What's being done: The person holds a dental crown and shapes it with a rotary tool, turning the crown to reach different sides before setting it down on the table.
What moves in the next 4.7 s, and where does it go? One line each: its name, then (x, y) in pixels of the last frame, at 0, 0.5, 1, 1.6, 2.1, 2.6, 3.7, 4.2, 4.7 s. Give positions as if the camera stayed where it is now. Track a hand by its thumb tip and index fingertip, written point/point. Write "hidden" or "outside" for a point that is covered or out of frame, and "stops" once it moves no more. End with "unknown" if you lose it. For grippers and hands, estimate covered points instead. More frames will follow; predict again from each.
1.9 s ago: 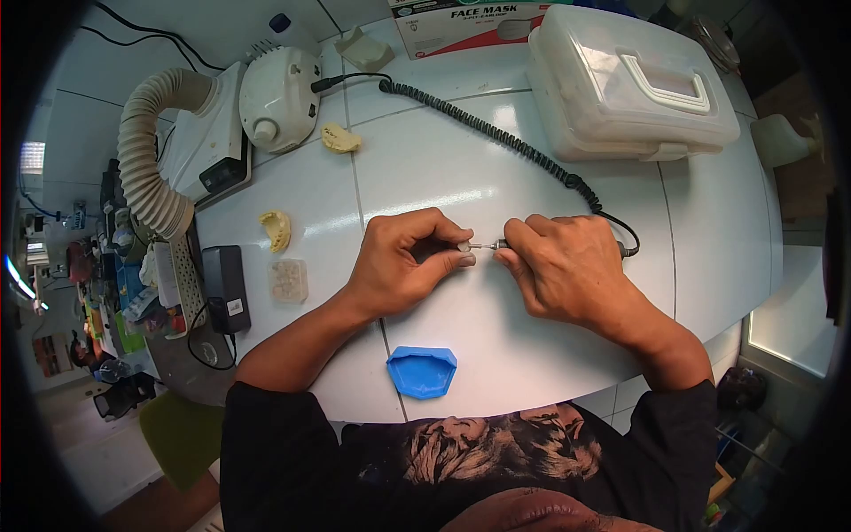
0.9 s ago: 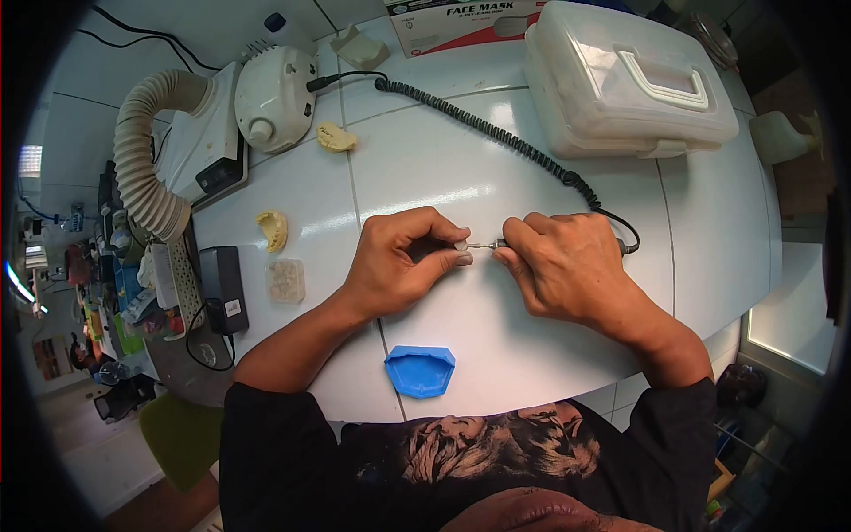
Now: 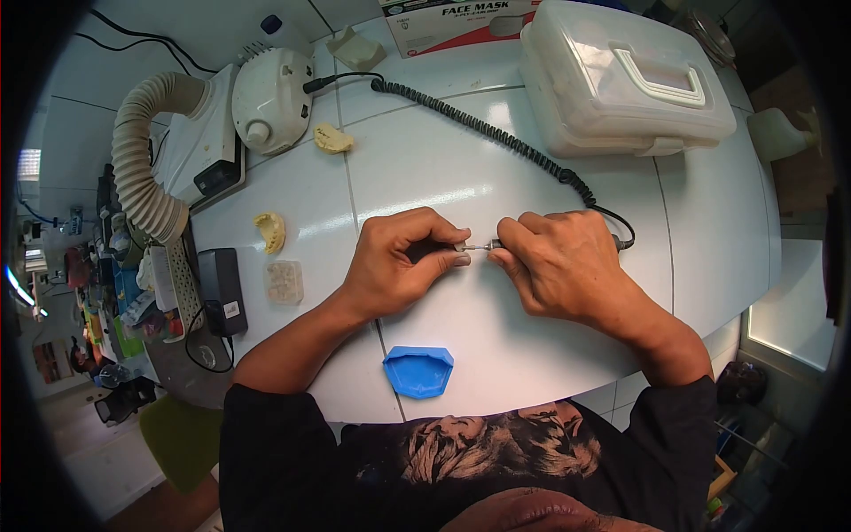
small white dental crown: (460, 246) (451, 232) (449, 217) (446, 209) (447, 214) stops
black corded rotary handpiece: (548, 245) (564, 210) (551, 195) (543, 192) (552, 194) stops
left hand: (451, 258)/(460, 241) (452, 246)/(451, 223) (452, 234)/(450, 208) (448, 225)/(447, 200) (454, 233)/(449, 208) stops
right hand: (498, 254)/(523, 248) (526, 217)/(537, 202) (532, 210)/(509, 180) (522, 212)/(518, 177) (445, 457)/(467, 442) (466, 517)/(464, 530) (628, 501)/(660, 520) (632, 527)/(687, 505) outside

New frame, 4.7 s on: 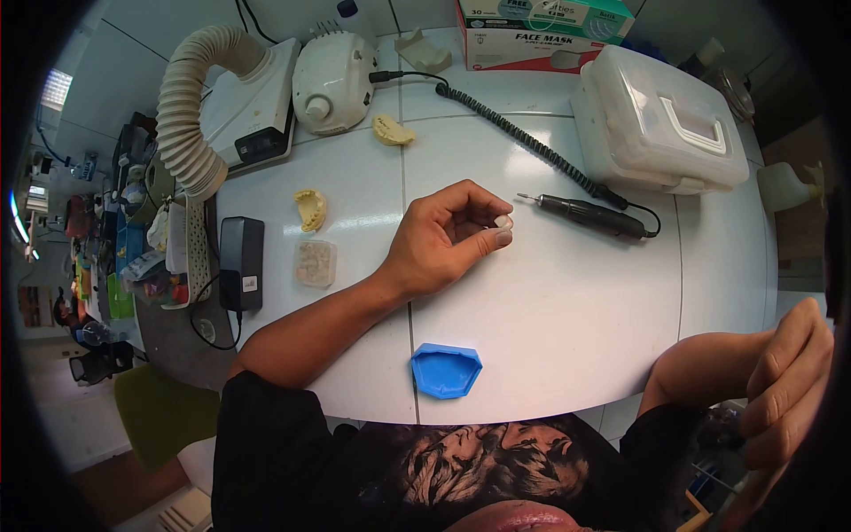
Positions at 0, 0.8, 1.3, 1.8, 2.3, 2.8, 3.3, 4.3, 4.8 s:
small white dental crown: (503, 222) (504, 223) (504, 224) (504, 225) (505, 223) (504, 213) (494, 198) (503, 212) (504, 218)
right hand: (705, 518)/(741, 499) (710, 505)/(743, 445) outside/(739, 467) outside/(737, 475) outside/(722, 495) outside (566, 220)/(553, 212) (545, 227)/(574, 223) (539, 234)/(568, 233)

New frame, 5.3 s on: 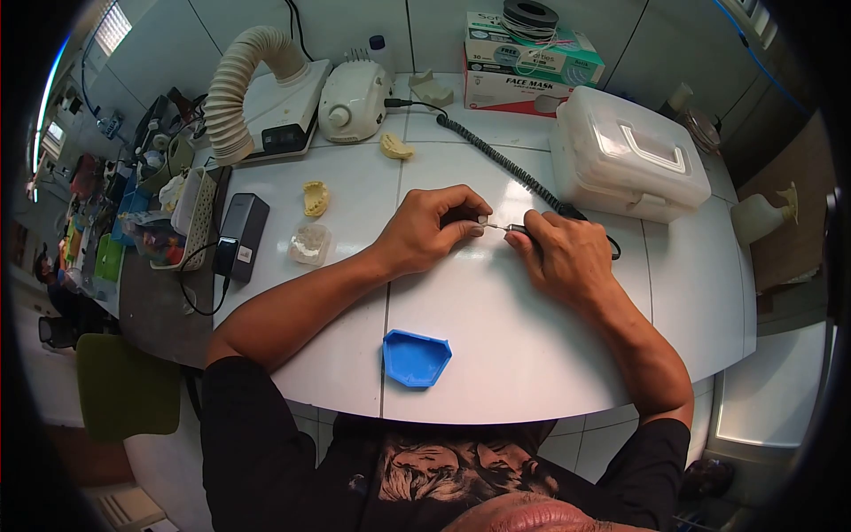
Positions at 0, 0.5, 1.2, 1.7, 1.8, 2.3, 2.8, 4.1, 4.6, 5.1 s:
small white dental crown: (483, 219) (479, 212) (478, 217) (467, 203) (463, 197) (509, 242) (506, 239) (486, 236) stops
black corded rotary handpiece: (553, 237) (555, 235) (556, 236) (551, 242) (547, 250) (535, 291) (572, 265) (557, 255) stops
left hand: (477, 229)/(484, 213) (478, 228)/(484, 209) (476, 230)/(481, 213) (472, 215)/(470, 205) (471, 210)/(469, 198) (508, 249)/(504, 239) (505, 247)/(506, 234) (482, 251)/(487, 233) stops
right hand: (512, 235)/(538, 240) (515, 234)/(543, 239) (515, 236)/(542, 240) (522, 242)/(540, 233) (525, 241)/(534, 228) (536, 270)/(526, 240) (535, 251)/(547, 255) (515, 247)/(534, 250) stops

